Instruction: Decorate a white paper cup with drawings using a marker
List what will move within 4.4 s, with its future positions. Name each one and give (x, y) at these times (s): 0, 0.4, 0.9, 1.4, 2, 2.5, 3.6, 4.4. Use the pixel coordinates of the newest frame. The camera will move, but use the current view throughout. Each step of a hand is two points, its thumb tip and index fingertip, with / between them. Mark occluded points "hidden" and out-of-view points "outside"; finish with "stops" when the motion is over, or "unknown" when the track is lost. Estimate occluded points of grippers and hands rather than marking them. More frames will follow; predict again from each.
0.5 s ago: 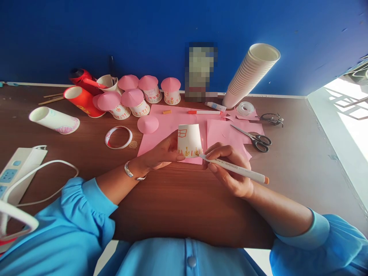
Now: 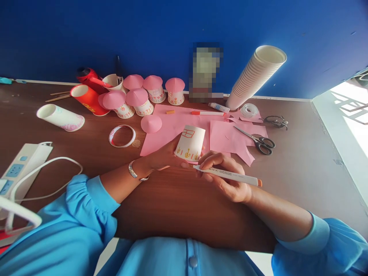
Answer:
white marker with orange end: (228, 175) (236, 171) (234, 172) (233, 172) (232, 171) (232, 172) (242, 166) (238, 167)
left hand: (193, 170)/(205, 139) (191, 166)/(202, 139) (192, 165)/(201, 137) (192, 166)/(201, 139) (192, 166)/(201, 141) (192, 167)/(202, 140) (189, 159)/(200, 136) (191, 163)/(203, 142)
right hand: (206, 176)/(203, 174) (210, 167)/(210, 167) (207, 164)/(207, 166) (206, 164)/(206, 165) (206, 164)/(207, 164) (206, 164)/(207, 164) (212, 161)/(214, 159) (211, 160)/(212, 160)

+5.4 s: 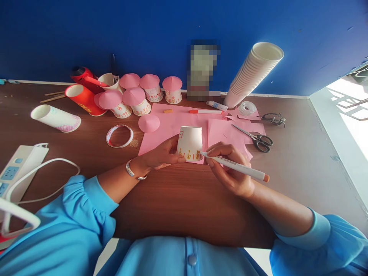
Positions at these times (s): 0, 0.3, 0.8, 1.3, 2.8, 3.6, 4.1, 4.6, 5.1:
white marker with orange end: (236, 166) (236, 166) (242, 166) (222, 150) (215, 180) (215, 180) (216, 180) (221, 178) (220, 175)
left hand: (190, 161)/(200, 143) (191, 162)/(200, 143) (187, 161)/(200, 141) (185, 161)/(201, 142) (199, 166)/(195, 137) (198, 166)/(195, 137) (199, 166)/(195, 138) (197, 161)/(195, 136) (195, 158)/(195, 137)
right hand: (208, 159)/(210, 160) (208, 159)/(209, 159) (213, 159)/(213, 158) (196, 174)/(212, 131) (202, 168)/(200, 169) (201, 167)/(199, 167) (201, 167)/(200, 168) (206, 164)/(205, 167) (206, 162)/(205, 165)

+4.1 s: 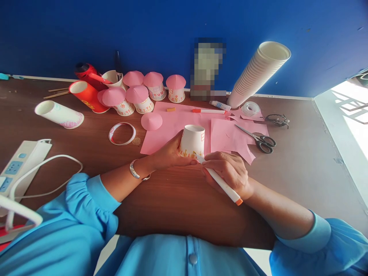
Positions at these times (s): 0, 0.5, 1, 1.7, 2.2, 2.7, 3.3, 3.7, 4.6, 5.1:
white marker with orange end: (219, 179) (224, 178) (223, 175) (221, 176) (221, 178) (222, 177) (228, 143) (219, 147) (217, 182) (215, 180)
left hand: (202, 165)/(197, 137) (200, 161)/(198, 135) (198, 157)/(198, 136) (198, 160)/(198, 137) (198, 160)/(197, 141) (198, 159)/(198, 140) (192, 161)/(202, 141) (197, 170)/(203, 139) (200, 163)/(198, 135) (200, 163)/(199, 133)
right hand: (204, 166)/(203, 168) (209, 163)/(208, 166) (209, 161)/(208, 165) (207, 162)/(206, 164) (207, 163)/(206, 166) (208, 163)/(207, 166) (200, 163)/(215, 132) (197, 160)/(205, 137) (205, 170)/(202, 172) (205, 168)/(199, 169)

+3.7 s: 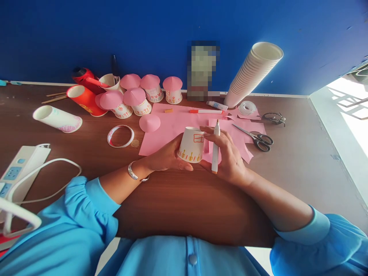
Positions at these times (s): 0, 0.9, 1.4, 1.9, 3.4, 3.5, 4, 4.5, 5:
white marker with orange end: (216, 146) (214, 182) (213, 179) (213, 179) (218, 177) stops
left hand: (195, 170)/(201, 139) (198, 163)/(195, 135) (198, 163)/(196, 133) (199, 163)/(196, 133) (195, 159)/(194, 138) (195, 159)/(194, 138) (194, 162)/(196, 136) stops
right hand: (195, 160)/(202, 137) (203, 170)/(200, 171) (203, 168)/(197, 169) (202, 169)/(197, 169) (207, 166)/(202, 168) (206, 165)/(202, 168) (205, 166)/(199, 166) (204, 165)/(202, 167) (205, 165)/(201, 168)

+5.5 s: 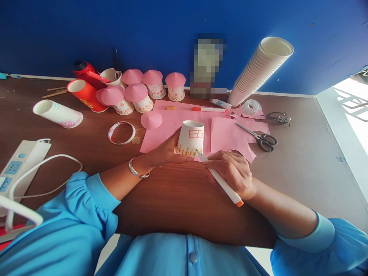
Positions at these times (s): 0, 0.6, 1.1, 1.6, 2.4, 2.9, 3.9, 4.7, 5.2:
white marker with orange end: (219, 178) (227, 156) (218, 161) (224, 180) (221, 180) (221, 181) (223, 182) (227, 179) (225, 176)
left hand: (197, 163)/(201, 137) (190, 155)/(202, 131) (192, 164)/(203, 135) (196, 163)/(201, 135) (197, 164)/(201, 137) (196, 164)/(200, 139) (196, 163)/(200, 139) (192, 155)/(202, 132) (192, 159)/(202, 133)
right hand: (207, 165)/(204, 168) (207, 158)/(210, 146) (204, 157)/(201, 157) (210, 169)/(202, 164) (208, 167)/(202, 167) (207, 167)/(202, 169) (209, 169)/(204, 171) (214, 166)/(209, 168) (212, 164)/(208, 166)

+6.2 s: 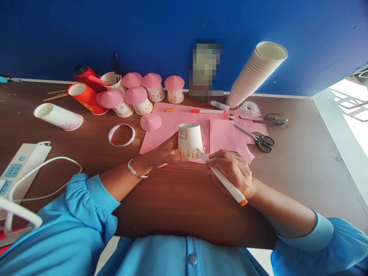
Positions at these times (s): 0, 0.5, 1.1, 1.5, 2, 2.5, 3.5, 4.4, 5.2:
white marker with orange end: (222, 177) (222, 177) (222, 177) (233, 154) (221, 146) (234, 160) (219, 178) (218, 178) (224, 176)
left hand: (191, 163)/(201, 136) (191, 163)/(200, 136) (190, 163)/(200, 135) (190, 160)/(202, 140) (191, 172)/(205, 138) (195, 162)/(198, 136) stops
right hand: (209, 166)/(205, 167) (209, 166)/(205, 167) (208, 165)/(205, 167) (208, 163)/(214, 146) (198, 161)/(204, 140) (214, 172)/(213, 145) (207, 167)/(204, 168) (207, 166)/(204, 168) (210, 169)/(209, 168)

